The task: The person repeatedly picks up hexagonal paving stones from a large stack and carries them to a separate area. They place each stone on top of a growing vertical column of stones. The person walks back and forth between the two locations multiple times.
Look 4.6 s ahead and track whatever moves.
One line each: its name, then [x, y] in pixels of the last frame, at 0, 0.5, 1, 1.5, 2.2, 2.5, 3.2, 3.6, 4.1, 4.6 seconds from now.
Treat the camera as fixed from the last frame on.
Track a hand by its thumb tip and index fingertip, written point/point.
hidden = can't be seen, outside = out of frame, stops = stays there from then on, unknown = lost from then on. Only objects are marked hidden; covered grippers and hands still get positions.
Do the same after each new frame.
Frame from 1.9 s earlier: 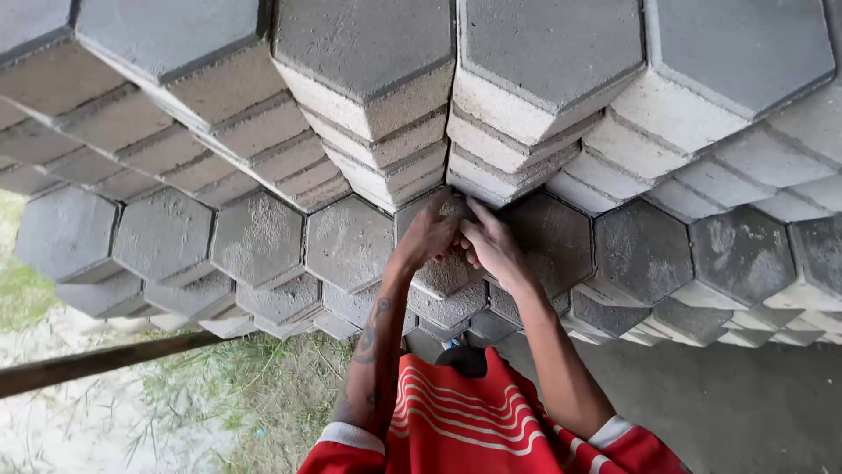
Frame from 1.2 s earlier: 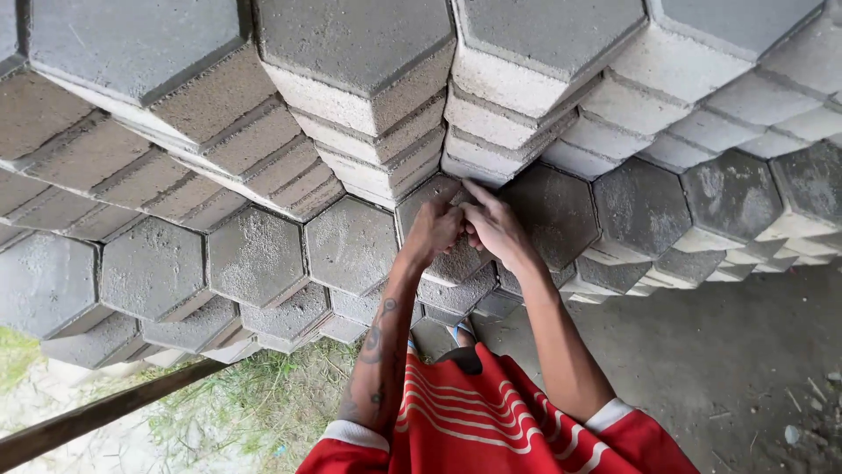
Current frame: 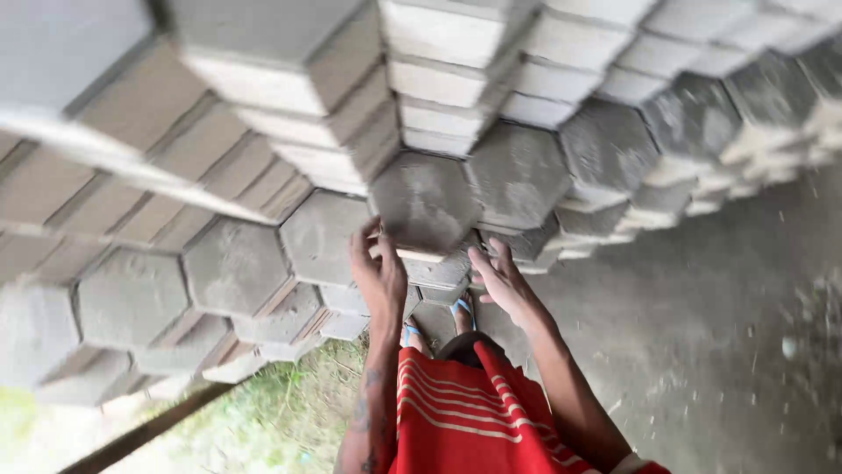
gray hexagonal paving stone: [425, 204] [420, 205] [423, 222] [483, 304] [721, 418] outside outside outside outside outside
left hand: [385, 230]/[399, 226] [396, 212]/[361, 203] [392, 240]/[392, 252] [463, 297]/[448, 276] [738, 442]/[693, 403] outside/[814, 455] outside outside outside outside
right hand: [465, 250]/[492, 242] [462, 244]/[466, 247] [455, 230]/[458, 240] [515, 336]/[516, 326] outside/[813, 444] outside outside outside outside outside

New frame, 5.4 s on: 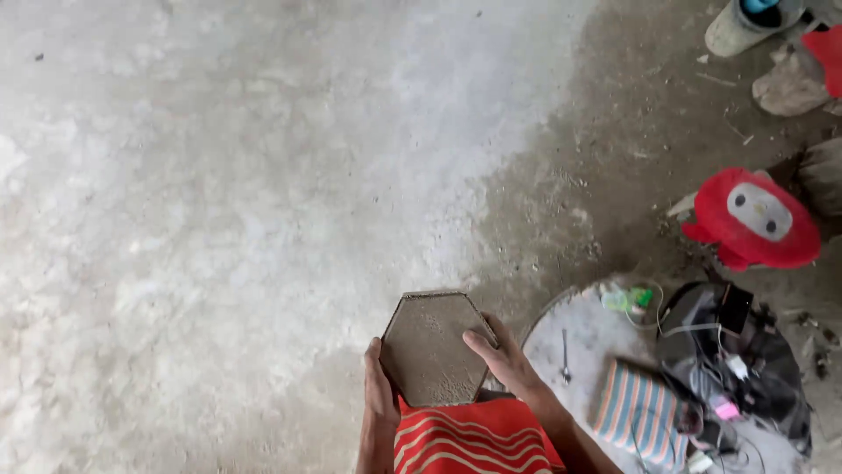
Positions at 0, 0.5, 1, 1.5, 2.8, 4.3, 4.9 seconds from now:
gray hexagonal paving stone: [435, 348] [435, 89] outside outside outside outside outside
left hand: [375, 341]/[385, 337] [383, 54]/[391, 95] outside outside outside outside outside
right hand: [467, 335]/[466, 320] [465, 73]/[466, 85] outside outside outside outside outside

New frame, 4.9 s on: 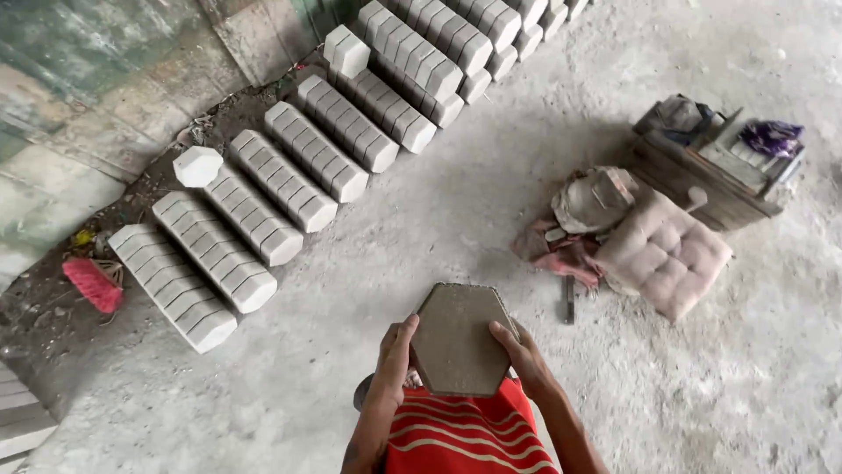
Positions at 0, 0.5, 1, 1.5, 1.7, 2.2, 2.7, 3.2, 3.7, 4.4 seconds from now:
gray hexagonal paving stone: [460, 338] [474, 129] [424, 28] [385, 11] [381, 45] [378, 83] [370, 75] [363, 62] stops
left hand: [412, 319]/[405, 344] [430, 103]/[431, 129] [388, 18]/[391, 35] [364, 3]/[363, 20] [362, 42]/[367, 59] [359, 74]/[366, 93] [348, 69]/[358, 89] [356, 46]/[336, 67] [353, 47]/[332, 67] [353, 50]/[338, 74]
right hand: [495, 326]/[490, 316] [493, 86]/[501, 102] outside/[429, 14] outside [379, 9]/[389, 25] [376, 59]/[387, 73] [365, 47]/[379, 65] [359, 51]/[375, 57] stops

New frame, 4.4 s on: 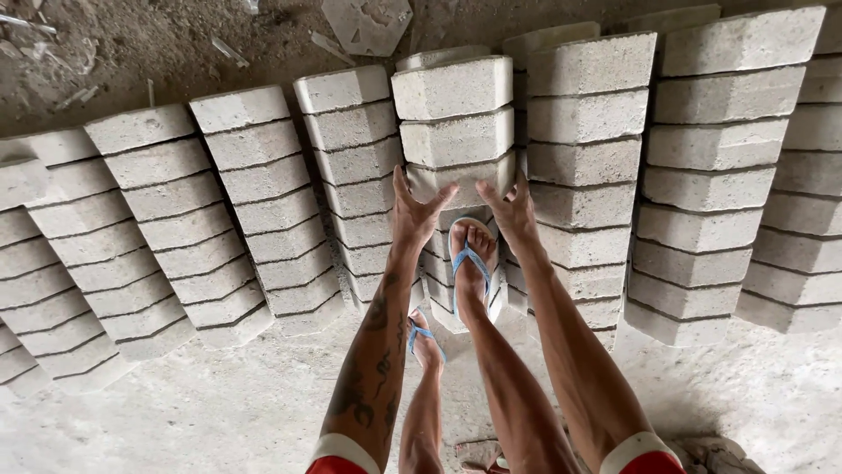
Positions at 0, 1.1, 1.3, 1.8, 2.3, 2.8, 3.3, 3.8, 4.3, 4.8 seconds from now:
left hand: [458, 183]/[395, 165] [422, 310]/[388, 288] [405, 395]/[378, 371] outside outside outside outside outside outside outside
right hand: [483, 181]/[518, 170] [490, 294]/[512, 281] [512, 375]/[523, 361] outside outside outside outside outside outside outside

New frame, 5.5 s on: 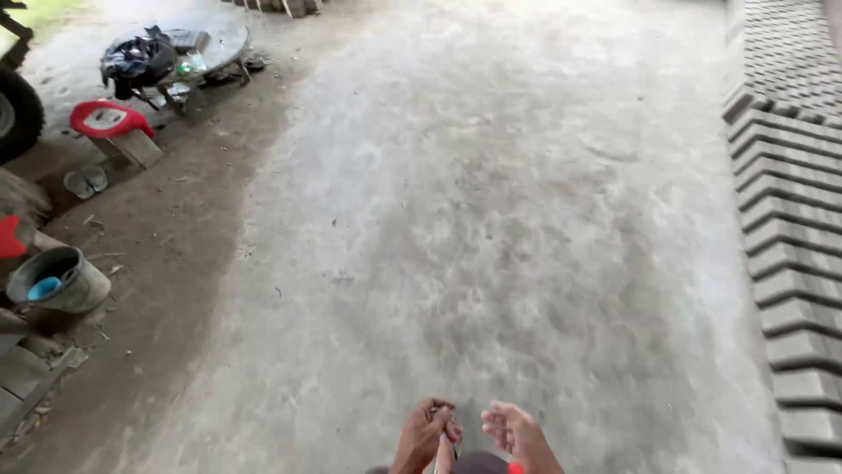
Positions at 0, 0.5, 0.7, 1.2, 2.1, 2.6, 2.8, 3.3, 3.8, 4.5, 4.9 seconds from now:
left hand: [444, 408]/[455, 418] [411, 235]/[416, 234] [414, 167]/[420, 170] [435, 70]/[437, 71] outside/[375, 0] outside outside outside outside outside outside
right hand: [495, 402]/[488, 412] [445, 187]/[437, 195] [425, 136]/[418, 148] [446, 71]/[440, 82] outside outside outside outside outside outside outside

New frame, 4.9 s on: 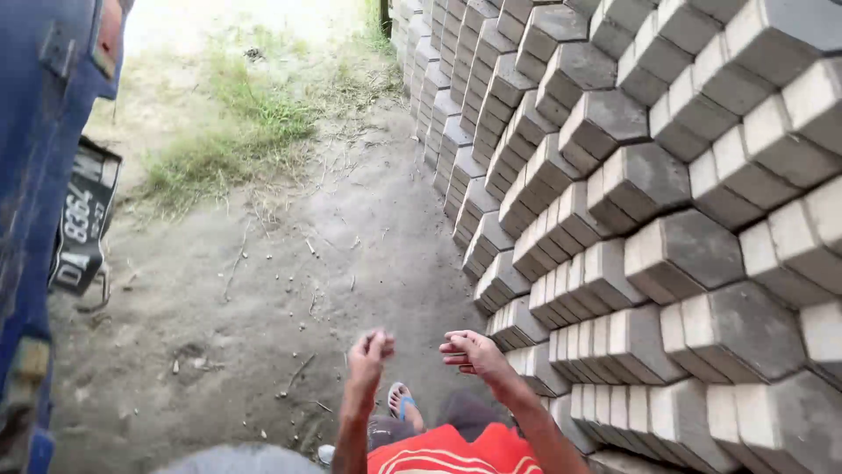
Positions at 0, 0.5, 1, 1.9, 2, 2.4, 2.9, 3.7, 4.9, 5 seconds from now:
gray hexagonal paving stone: hidden hidden hidden outside outside outside outside outside [422, 169] [435, 197]
left hand: [382, 334]/[389, 330] [371, 184]/[375, 187] [365, 59]/[374, 66] outside outside outside outside outside [448, 137]/[454, 154] [465, 172]/[468, 187]
right hand: [457, 333]/[448, 333] [421, 157]/[409, 166] [414, 16]/[408, 26] outside outside outside outside [447, 11]/[450, 30] [378, 191]/[405, 200] [399, 212]/[413, 226]

